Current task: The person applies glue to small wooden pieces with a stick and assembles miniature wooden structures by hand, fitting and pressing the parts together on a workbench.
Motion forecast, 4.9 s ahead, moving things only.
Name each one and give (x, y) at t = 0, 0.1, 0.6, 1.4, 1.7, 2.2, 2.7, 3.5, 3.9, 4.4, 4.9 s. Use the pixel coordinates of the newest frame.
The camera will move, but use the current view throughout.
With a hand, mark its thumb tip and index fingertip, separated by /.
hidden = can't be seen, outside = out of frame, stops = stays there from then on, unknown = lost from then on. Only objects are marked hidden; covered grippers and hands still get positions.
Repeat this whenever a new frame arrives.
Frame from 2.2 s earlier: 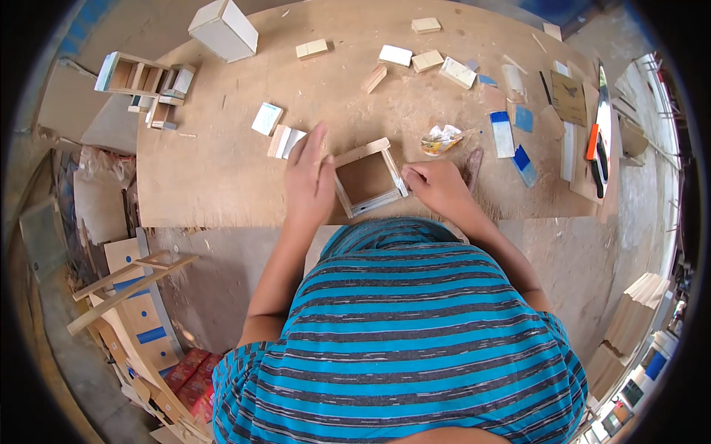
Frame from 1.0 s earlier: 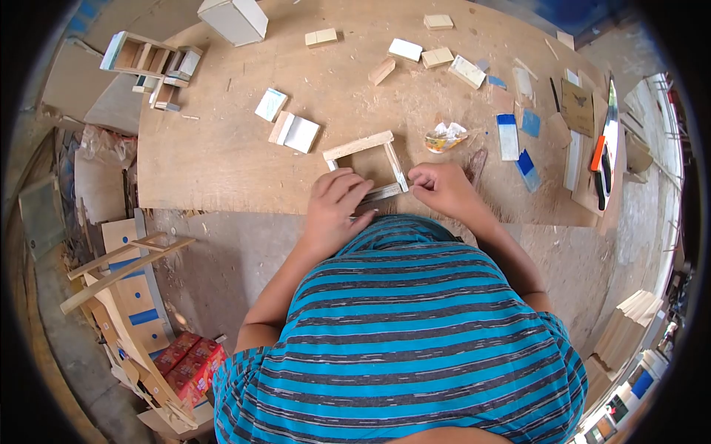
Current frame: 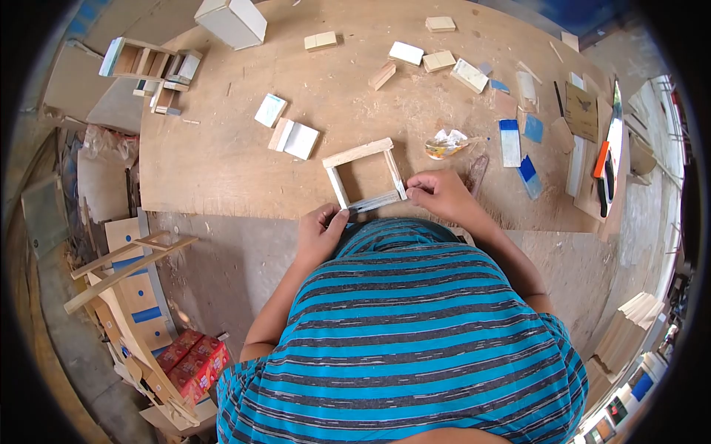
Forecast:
left hand: (346, 213)/(344, 222) (345, 213)/(343, 220) (349, 210)/(344, 216) (351, 209)/(341, 214) (351, 208)/(342, 215) (349, 211)/(345, 215) (339, 224)/(312, 193) (344, 227)/(308, 160) stops
right hand: (408, 196)/(408, 190) (408, 196)/(409, 192) (407, 191)/(406, 187) (406, 194)/(406, 191) (406, 193)/(406, 191) (407, 196)/(407, 189) (421, 205)/(411, 154) (408, 212)/(361, 160) (402, 206)/(351, 160) (404, 203)/(352, 157) (399, 205)/(342, 158)

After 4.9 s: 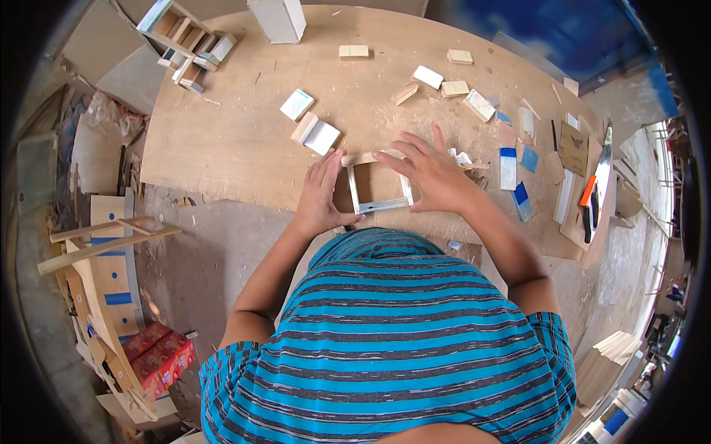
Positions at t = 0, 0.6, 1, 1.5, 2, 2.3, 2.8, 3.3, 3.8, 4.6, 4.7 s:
rectangular wooden frame: (379, 183) (380, 182) (378, 182) (356, 184) (250, 166) (231, 151) (232, 149) (228, 147) (232, 146) stops
left hand: (357, 218)/(341, 151) (359, 217)/(345, 149) (357, 217)/(342, 150) (338, 220)/(316, 154) (256, 205)/(203, 152) (235, 185)/(189, 139) (236, 183)/(192, 138) (235, 182)/(189, 138) (230, 183)/(186, 140) stops
right hand: (415, 208)/(375, 154) (414, 206)/(375, 153) (413, 203)/(373, 153) (397, 204)/(350, 156) (299, 171)/(228, 140) (271, 153)/(208, 128) (272, 153)/(213, 125) (212, 158)/(226, 152) (216, 156)/(232, 154) (230, 103)/(219, 105) (234, 104)/(224, 106)

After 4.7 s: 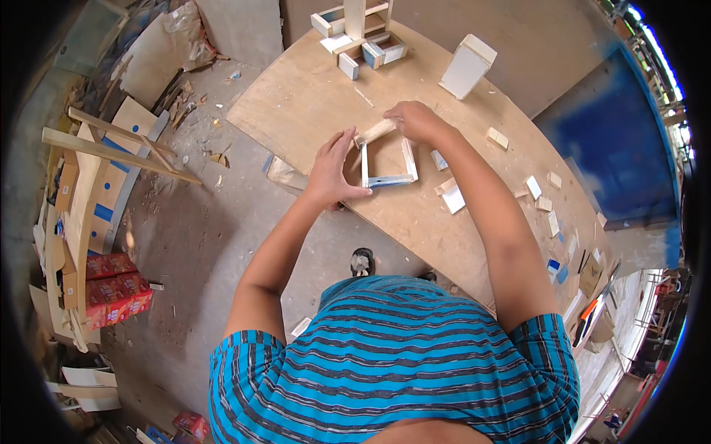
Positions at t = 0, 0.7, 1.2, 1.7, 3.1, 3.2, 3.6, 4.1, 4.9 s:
left hand: (366, 190)/(352, 127) (367, 190)/(352, 127) (366, 197)/(351, 127) (385, 140)/(391, 118) (391, 138)/(393, 136) (391, 138)/(391, 136) (391, 140)/(388, 138) (390, 142)/(397, 139) (366, 128)/(368, 102)
right hand: (401, 124)/(386, 117) (409, 130)/(393, 122) (415, 134)/(397, 120) (414, 144)/(421, 143) (411, 149)/(416, 134) (408, 147)/(412, 126) (404, 132)/(402, 118) (408, 146)/(417, 116) (511, 183)/(516, 174)

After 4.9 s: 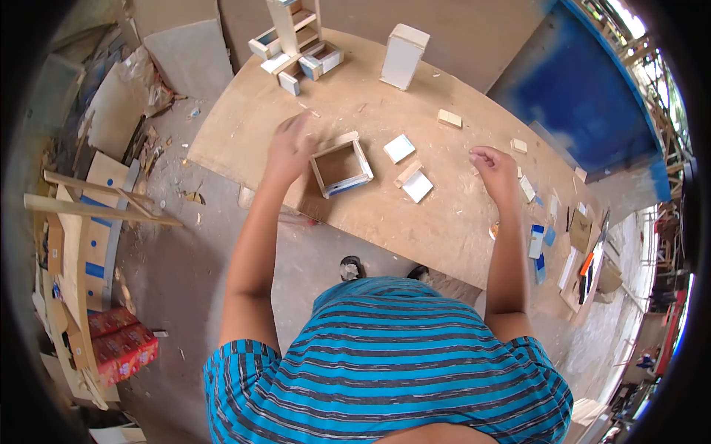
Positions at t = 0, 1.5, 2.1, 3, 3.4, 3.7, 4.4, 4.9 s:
crumpled yellow and white glue cup: (493, 231) (493, 231) (497, 227) (544, 171) (551, 175) stops
tan wood block with a pale face: hidden (561, 243) (561, 243) (561, 243) (561, 240) (553, 244) (478, 245) (440, 269)
reddish-brown sanding stick: hidden (505, 259) (505, 259) (505, 259) (505, 259) (505, 259) (496, 260) (497, 245)
left hand: (309, 139)/(308, 113) (473, 235)/(469, 230) (500, 242)/(499, 213) (546, 183)/(541, 164) (552, 191)/(551, 152) (545, 233)/(544, 214) (484, 231)/(491, 226) (453, 248)/(457, 255)
right hand: (470, 159)/(474, 148) (541, 273)/(542, 273) (511, 243)/(508, 237) (559, 262)/(558, 262) (563, 251)/(571, 241) (563, 250)/(556, 238) (504, 270)/(508, 256) (502, 254)/(508, 244)

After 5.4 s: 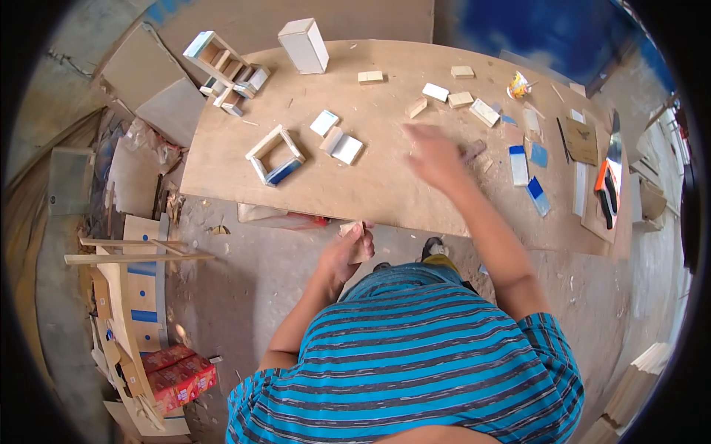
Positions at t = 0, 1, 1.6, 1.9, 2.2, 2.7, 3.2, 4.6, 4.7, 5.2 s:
tan wood block with a pale face: (354, 240) (412, 186) (412, 173) (404, 165) (399, 151) (394, 116) (403, 126) stops
white panel with attached wooden wall: (342, 145) (446, 159) (444, 159) (434, 156) (436, 165) (435, 166) (435, 166) (442, 150) (441, 149) (444, 155)
reddish-brown sanding stick: (473, 151) (473, 151) (473, 151) (473, 151) (473, 151) (463, 156) (496, 147) (496, 147) (496, 147) (488, 147)
small blue wood piece: (508, 120) (508, 120) (508, 120) (508, 120) (508, 120) (508, 120) (503, 121) (436, 158) stops
left hand: (357, 224)/(370, 227) (421, 168)/(425, 158) (421, 149)/(422, 151) (407, 139)/(414, 146) (413, 146)/(406, 141) (410, 118)/(389, 108) (427, 191)/(400, 129) (437, 178)/(421, 125) stops
right hand: (406, 159)/(408, 128) (454, 181)/(454, 140) (454, 163)/(448, 151) (446, 168)/(444, 157) (445, 186)/(448, 167) (475, 163)/(471, 151) (502, 122)/(505, 118) (443, 166)/(445, 148) (442, 166)/(445, 147) (488, 153)/(487, 134)

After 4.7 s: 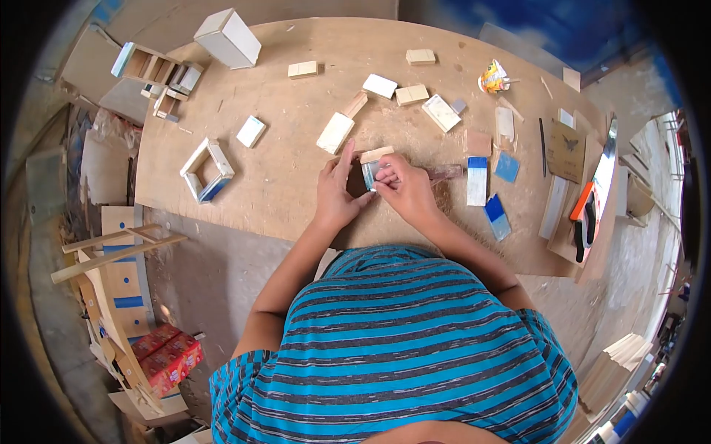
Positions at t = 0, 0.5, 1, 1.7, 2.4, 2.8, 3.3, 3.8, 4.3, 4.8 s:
reddish-brown sanding stick: (443, 172) (432, 172) (477, 153) (538, 152) hidden hidden (539, 156) stops
left hand: (371, 195)/(350, 138) (373, 198)/(350, 139) (373, 199)/(350, 139) (378, 203)/(351, 145) (342, 213)/(340, 206) (333, 202)/(334, 211) (327, 195)/(322, 215) (322, 179)/(329, 180) (345, 193)/(341, 180) (365, 192)/(351, 161)
right hand: (376, 186)/(381, 163) (434, 173)/(435, 151) (488, 167)/(491, 151) (539, 165)/(543, 159) (524, 138)/(527, 130) (534, 149)/(536, 140) (531, 170)/(533, 162) (446, 186)/(443, 181) (404, 191)/(405, 186) (399, 179)/(400, 172)

